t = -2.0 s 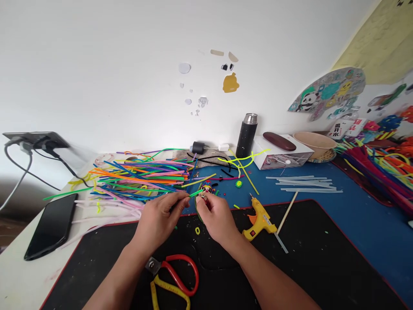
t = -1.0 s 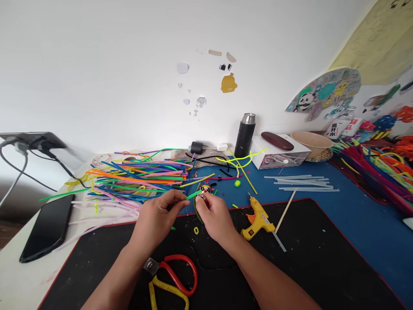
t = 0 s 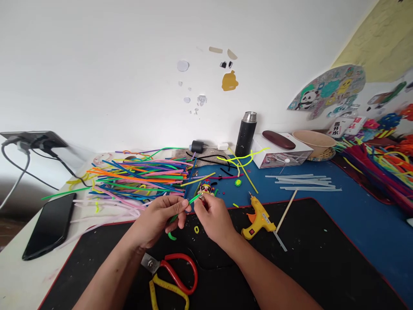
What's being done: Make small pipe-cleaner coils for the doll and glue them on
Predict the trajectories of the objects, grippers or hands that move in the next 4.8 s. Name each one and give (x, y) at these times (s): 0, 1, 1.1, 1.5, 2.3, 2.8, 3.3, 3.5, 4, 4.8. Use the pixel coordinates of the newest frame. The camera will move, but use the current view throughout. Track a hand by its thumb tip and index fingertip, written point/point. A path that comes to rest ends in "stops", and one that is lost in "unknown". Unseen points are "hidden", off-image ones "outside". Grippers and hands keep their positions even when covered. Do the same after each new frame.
bright green pipe cleaner: (190, 201) (191, 196) (191, 197) (191, 197) (190, 199) (168, 213) (191, 197) (192, 198) (184, 189) (191, 196)
left hand: (193, 204)/(184, 214) (187, 198)/(187, 202) (187, 199)/(188, 201) (187, 201)/(188, 200) (189, 200)/(186, 210) (183, 191)/(180, 198) (195, 202)/(188, 200) (195, 202)/(191, 203) (187, 193)/(184, 201) (191, 201)/(189, 208)
right hand: (196, 199)/(203, 211) (193, 199)/(202, 212) (192, 200)/(201, 212) (192, 200)/(201, 212) (191, 202)/(200, 213) (187, 199)/(199, 208) (189, 196)/(194, 202) (191, 194)/(197, 201) (197, 189)/(195, 206) (193, 198)/(203, 211)

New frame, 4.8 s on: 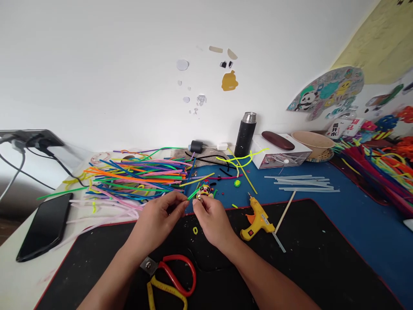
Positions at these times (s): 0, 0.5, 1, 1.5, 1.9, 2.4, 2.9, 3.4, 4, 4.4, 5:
bright green pipe cleaner: (190, 197) (191, 200) (167, 225) (168, 225) (167, 224) (190, 198) (191, 199) (190, 199) (189, 196) (167, 221) (169, 222)
left hand: (190, 202)/(188, 209) (188, 204)/(189, 206) (191, 205)/(183, 217) (187, 207)/(185, 217) (186, 205)/(185, 216) (190, 201)/(184, 209) (187, 203)/(188, 206) (187, 204)/(188, 207) (187, 201)/(185, 206) (185, 199)/(177, 211) (187, 203)/(183, 214)
right hand: (192, 199)/(202, 212) (193, 199)/(201, 211) (192, 200)/(201, 213) (191, 203)/(199, 215) (190, 206)/(198, 217) stops

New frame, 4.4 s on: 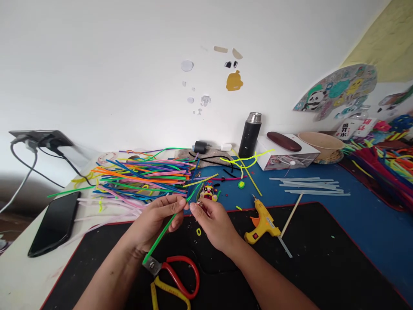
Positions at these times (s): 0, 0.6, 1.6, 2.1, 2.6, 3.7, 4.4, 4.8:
bright green pipe cleaner: (170, 222) (173, 223) (168, 219) (170, 221) (168, 227) (152, 210) (172, 185) (174, 186)
pink lighter: (198, 205) (199, 206) (197, 206) (198, 207) (194, 210) (189, 218) (172, 220) (167, 226)
left hand: (189, 200)/(181, 212) (191, 204)/(187, 215) (187, 198)/(179, 211) (189, 200)/(181, 215) (191, 206)/(184, 218) (166, 180)/(161, 192) (175, 187)/(172, 194) (177, 188)/(174, 193)
right hand: (189, 204)/(201, 219) (190, 207)/(200, 220) (188, 206)/(199, 225) (190, 208)/(201, 223) (188, 213)/(199, 226) (178, 220)/(185, 230) (174, 222)/(171, 218) (168, 232)/(165, 222)

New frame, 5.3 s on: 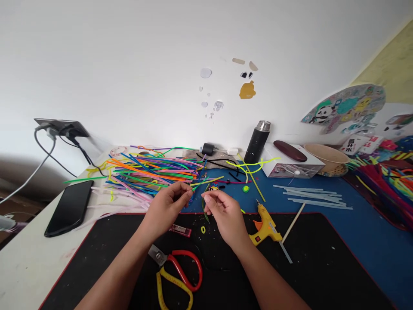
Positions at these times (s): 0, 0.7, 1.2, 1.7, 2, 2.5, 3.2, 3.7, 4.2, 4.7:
bright green pipe cleaner: (193, 189) (202, 199) (201, 197) (203, 203) (202, 199) (202, 200) (181, 178) (185, 182) (184, 179) (196, 188)
pink lighter: (181, 230) (181, 230) (181, 230) (181, 230) (181, 230) (181, 230) (181, 230) (170, 231) (194, 205) (200, 200)
dark green curved pipe-cleaner piece: (204, 209) (207, 203) (207, 203) (207, 205) (205, 203) (205, 205) (200, 199) (200, 199) (200, 199) hidden
left hand: (194, 190)/(192, 197) (201, 200)/(199, 205) (203, 200)/(198, 205) (206, 204)/(203, 205) (202, 201)/(199, 209) (202, 201)/(203, 204) (182, 178)/(178, 187) (187, 183)/(185, 187) (188, 182)/(183, 189) (200, 191)/(195, 197)
right hand: (205, 195)/(201, 197) (219, 185)/(215, 190) (218, 185)/(215, 189) (213, 189)/(212, 195) (222, 183)/(215, 188) (213, 189)/(211, 194) (177, 226)/(179, 220) (172, 236)/(174, 230) (190, 210)/(192, 210) (196, 201)/(197, 210)

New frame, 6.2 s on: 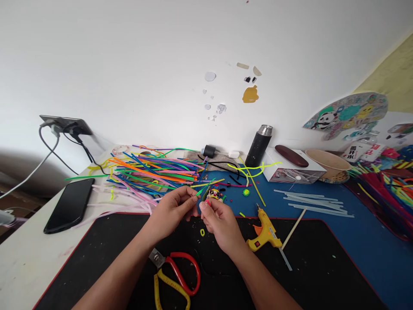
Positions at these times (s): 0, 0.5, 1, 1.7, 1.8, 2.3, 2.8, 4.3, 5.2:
pink lighter: (208, 203) (209, 202) (211, 218) (207, 204) (207, 204) (208, 203) (207, 203) (208, 201) (211, 201)
right hand: (200, 201)/(201, 217) (204, 200)/(201, 214) (205, 197)/(200, 214) (203, 200)/(205, 219) (202, 200)/(209, 219) (204, 202)/(208, 218) (202, 204)/(207, 219) (200, 201)/(208, 218) (201, 200)/(210, 217)

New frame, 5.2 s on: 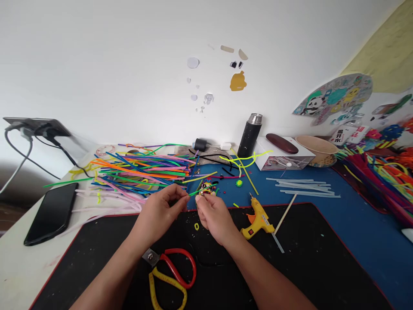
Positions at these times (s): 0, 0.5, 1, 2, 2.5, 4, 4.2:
bright green pipe cleaner: (192, 195) (192, 196) (191, 198) (187, 199) (158, 206) (176, 181) (176, 180)
pink lighter: (201, 195) (197, 199) (195, 202) (192, 205) (185, 220) (170, 221) (170, 221)
left hand: (191, 197)/(186, 202) (196, 198)/(187, 203) (196, 203)/(186, 207) (189, 200)/(180, 208) (179, 187)/(171, 193) (180, 182)/(173, 188) (179, 181)/(173, 187)
right hand: (191, 195)/(202, 211) (189, 197)/(196, 214) (188, 201)/(195, 216) (183, 206)/(193, 216) (172, 225)/(182, 228) (179, 266)/(182, 252) (156, 301)/(164, 268)

